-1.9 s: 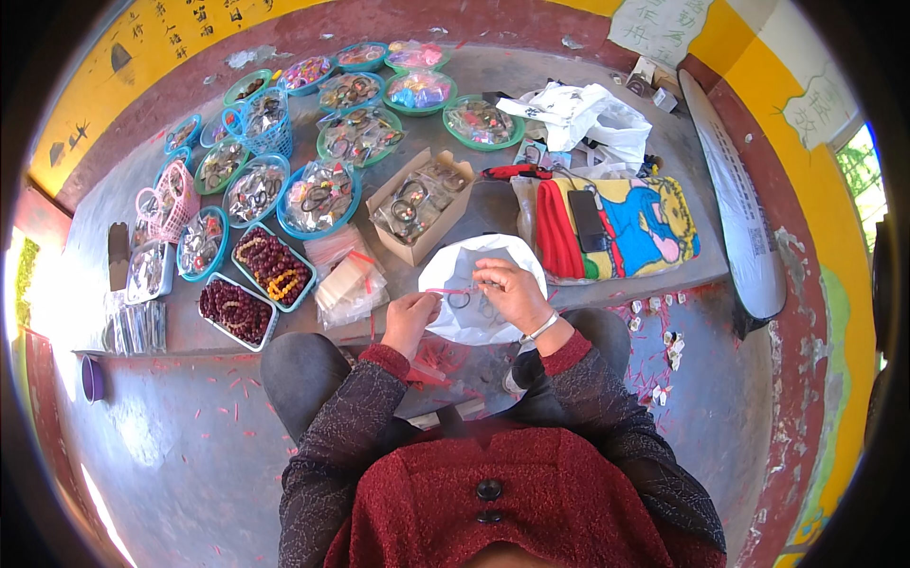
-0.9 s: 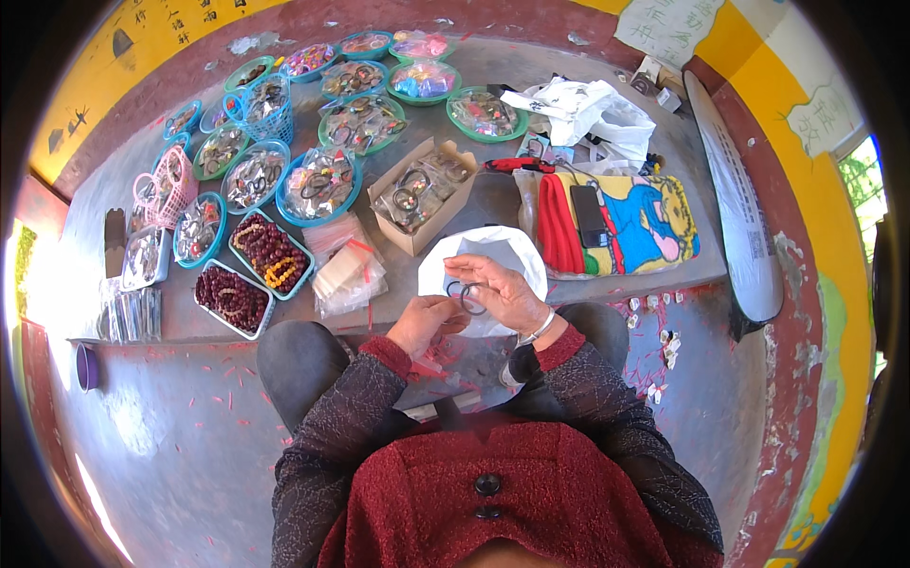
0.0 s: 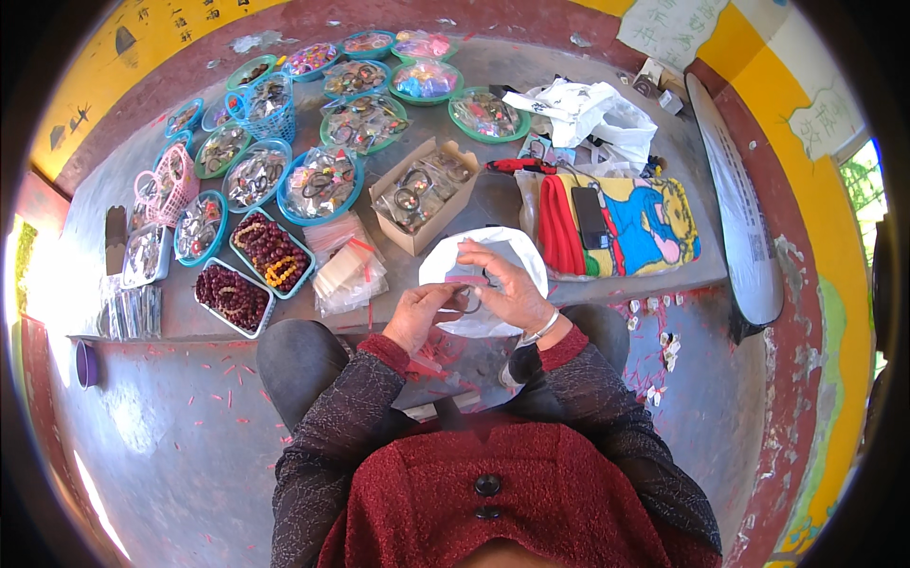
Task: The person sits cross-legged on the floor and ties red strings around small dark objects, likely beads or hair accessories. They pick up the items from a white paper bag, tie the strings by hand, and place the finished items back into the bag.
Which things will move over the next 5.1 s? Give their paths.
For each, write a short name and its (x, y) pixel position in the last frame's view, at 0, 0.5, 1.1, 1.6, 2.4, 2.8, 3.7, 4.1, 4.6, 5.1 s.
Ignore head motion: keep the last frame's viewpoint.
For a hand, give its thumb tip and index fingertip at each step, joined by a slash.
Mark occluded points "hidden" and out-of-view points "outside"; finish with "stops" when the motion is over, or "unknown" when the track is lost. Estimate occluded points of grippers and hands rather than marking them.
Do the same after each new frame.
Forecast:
small clear pouch with black hair tie: (465, 297) (459, 296) (460, 303) (462, 302) (458, 309) hidden hidden hidden hidden (444, 304)
red zip strip: hidden (448, 269) (455, 271) (456, 269) hidden hidden hidden hidden hidden (582, 280)
left hand: (446, 287)/(461, 290) (434, 281)/(452, 278) (442, 284)/(451, 278) (438, 281)/(449, 279) (455, 296)/(464, 290) (456, 307)/(460, 301) (451, 310)/(453, 306) (453, 313)/(453, 311) (454, 307)/(460, 297) (430, 283)/(445, 283)
right hand: (484, 290)/(463, 267) (481, 286)/(472, 271) (471, 285)/(467, 285) (473, 278)/(467, 281) (465, 293)/(464, 288) (466, 302)/(470, 303) (463, 301)/(465, 299) (462, 302)/(467, 303) (469, 295)/(472, 297) (605, 273)/(601, 274)

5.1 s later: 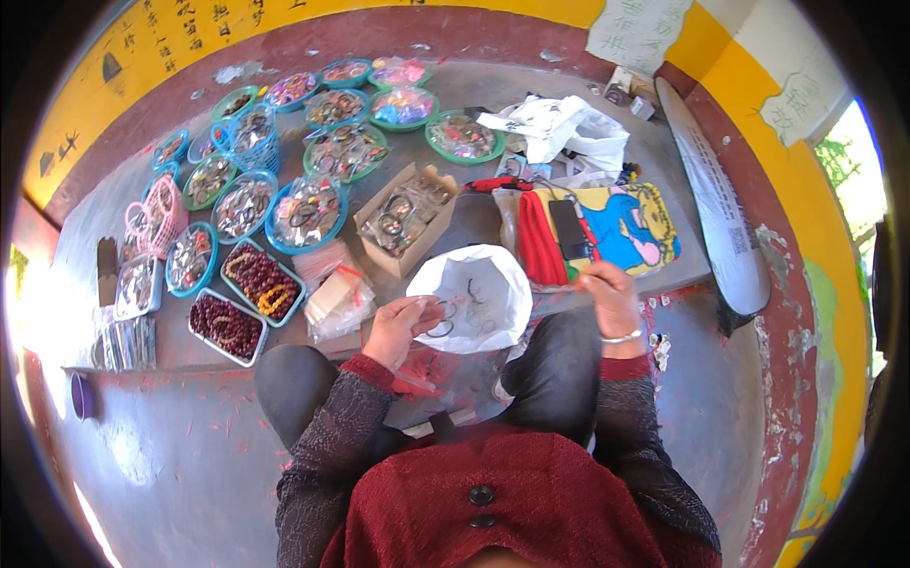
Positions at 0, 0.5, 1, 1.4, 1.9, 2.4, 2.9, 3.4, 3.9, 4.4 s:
small clear pouch with black hair tie: (435, 321) (443, 324) (438, 327) (453, 334) (453, 336) (442, 328) (435, 317) (439, 317) (449, 329) (442, 329)
right hand: (587, 280)/(583, 281) (674, 323)/(674, 321) (448, 311)/(442, 302) (456, 309)/(447, 304) (462, 313)/(449, 312) (462, 305)/(451, 292) (454, 307)/(457, 298) stops

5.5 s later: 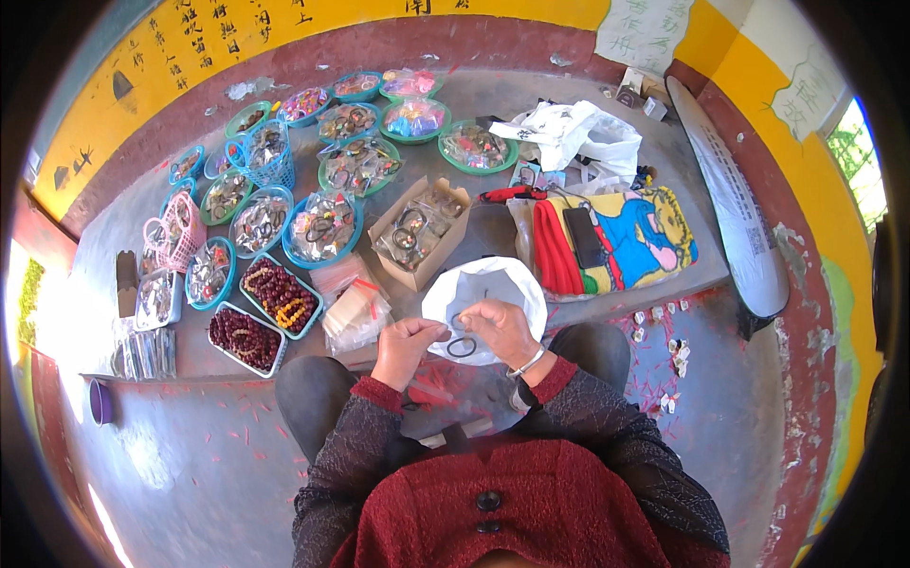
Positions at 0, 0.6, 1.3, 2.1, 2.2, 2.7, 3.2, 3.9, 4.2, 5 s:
small clear pouch with black hair tie: (459, 344) (448, 327) hidden hidden hidden hidden hidden hidden hidden hidden
left hand: (436, 330)/(442, 332) (426, 317)/(429, 319) (388, 252)/(393, 253) (470, 348)/(466, 348) (471, 348)/(470, 346) (473, 340)/(473, 338) (471, 313)/(472, 312) (481, 303)/(476, 299) (451, 308)/(454, 306) (470, 310)/(466, 313)
right hand: (465, 319)/(466, 319) (487, 303)/(481, 298) (491, 301)/(483, 300) (571, 254)/(556, 253) (572, 254)/(557, 254) (560, 258)/(545, 261) (562, 262)/(546, 263) (551, 266)/(536, 271) stops

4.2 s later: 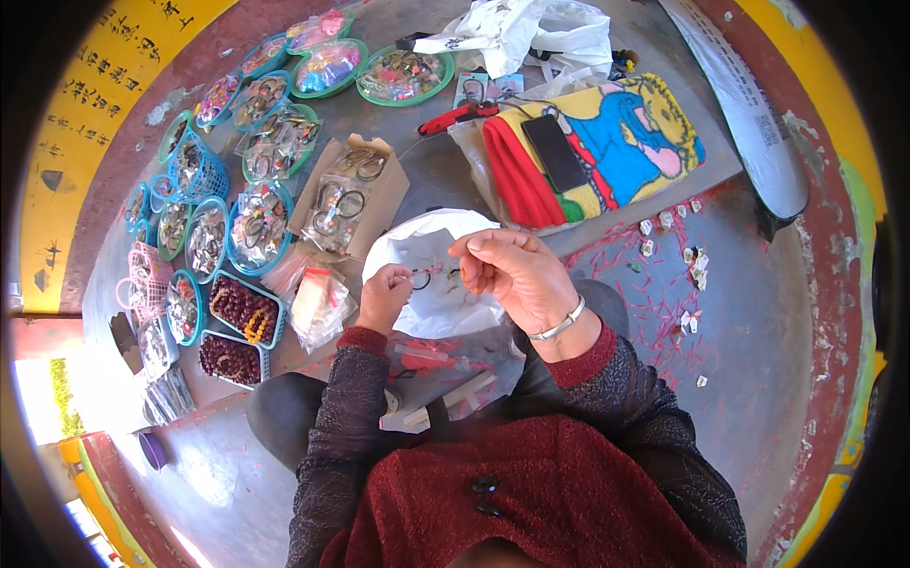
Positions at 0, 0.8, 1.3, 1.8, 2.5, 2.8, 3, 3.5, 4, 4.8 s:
black ring hair tie: (419, 278) (438, 283) (451, 300) (451, 300) (451, 300) (451, 300) (451, 300) (451, 300) (448, 291) (452, 273)
beaded hair ties: hidden hidden (411, 295) (410, 300) (407, 309) (383, 334) (372, 321) stops
left hand: (406, 280)/(410, 276) (433, 271)/(430, 274) (403, 278)/(409, 282) (441, 269)/(434, 270) (397, 297)/(399, 297) (368, 322)/(370, 321) (358, 312)/(359, 302) (358, 312)/(366, 298) stops
right hand: (480, 242)/(459, 253) (476, 241)/(456, 251) (468, 246)/(450, 259) (470, 244)/(451, 254) (444, 270)/(435, 265) (449, 275)/(444, 275) (466, 276)/(471, 277) (461, 286)/(466, 281) (458, 280)/(460, 274) (452, 267)/(452, 266)

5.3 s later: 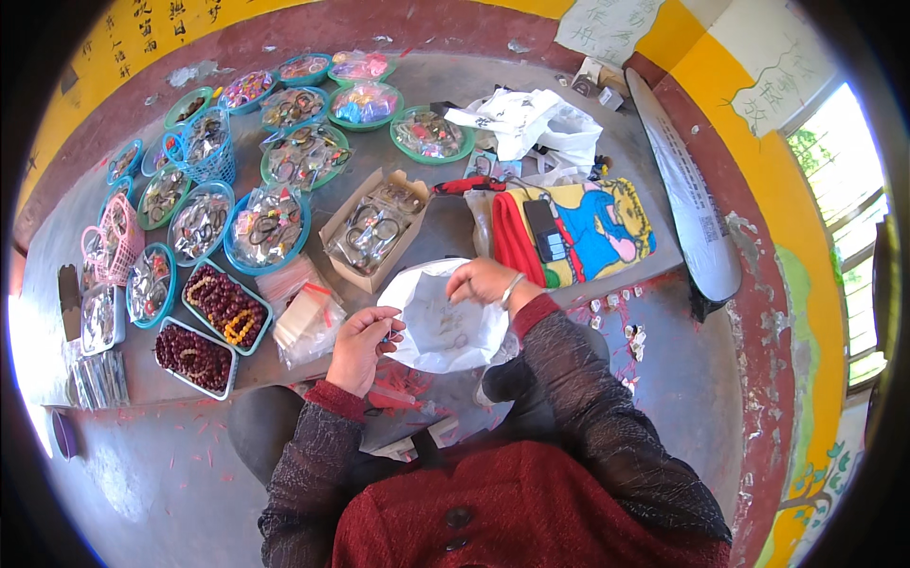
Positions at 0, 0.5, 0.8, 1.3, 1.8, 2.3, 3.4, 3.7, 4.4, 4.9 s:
white paper bag: (444, 315) (444, 315) (444, 315) (435, 316) (432, 297) (436, 279) (440, 293) stops
dark knotted hair tie: hidden hidden hidden hidden (447, 309) (516, 306) (468, 400) (457, 435) (441, 424) (428, 379)
beaded hair ties: (391, 335) (383, 336) (385, 342) (390, 353) (393, 362) (403, 337) (405, 410) (394, 436) (369, 443) (316, 449)
left hand: (386, 321)/(395, 314) (382, 321)/(391, 314) (383, 330)/(392, 329) (396, 354)/(396, 370) (393, 344)/(399, 350) (393, 318)/(403, 324) (360, 391)/(405, 380) (342, 417)/(388, 404) (309, 429)/(340, 417) (271, 427)/(297, 408)
right hand: (454, 301)/(451, 295) (512, 254)/(507, 254) (476, 295)/(469, 290) (452, 335)/(450, 334) (450, 305)/(450, 303) (490, 298)/(490, 295) (435, 402)/(422, 394) (427, 438)/(419, 427) (402, 422)/(404, 424) (390, 367)/(392, 373)

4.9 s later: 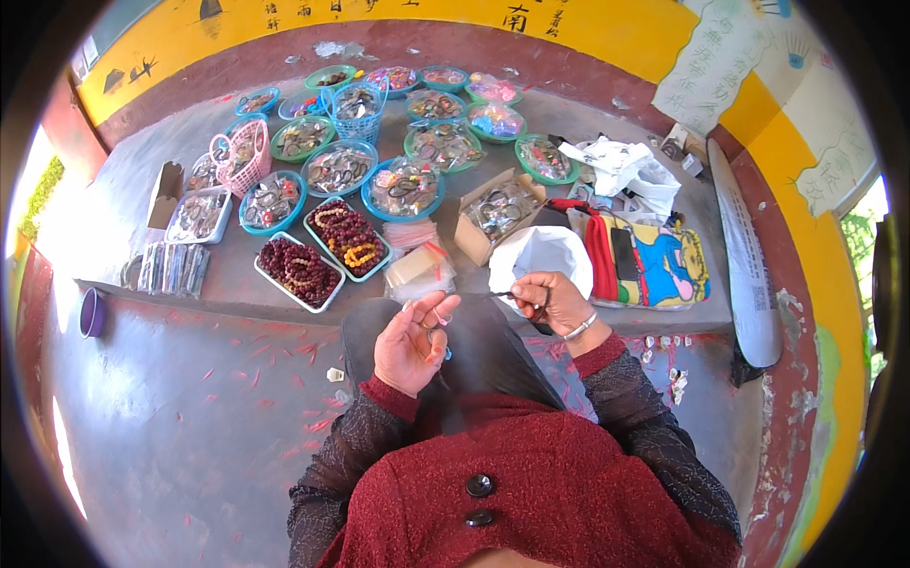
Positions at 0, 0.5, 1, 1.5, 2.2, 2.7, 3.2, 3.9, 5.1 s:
dark knotted hair tie: (542, 302) (575, 294) (579, 291) hidden hidden hidden hidden hidden hidden
beaded hair ties: (439, 334) (445, 329) (447, 329) (473, 325) (462, 326) (457, 330) (453, 335) hidden (455, 330)
left hand: (407, 305)/(439, 293) (405, 301)/(427, 303) (436, 310)/(452, 314) (452, 317)/(468, 311) (453, 327)/(455, 329) (451, 321)/(457, 321) (454, 322)/(464, 314) (462, 330)/(464, 316) (407, 299)/(441, 292)
right hand: (518, 285)/(514, 295) (565, 278)/(565, 285) (569, 272)/(553, 269) (493, 310)/(473, 299) (478, 309)/(465, 303) (473, 305)/(467, 318) (473, 305)/(470, 304) (469, 317)/(463, 312) (476, 314)/(471, 312)

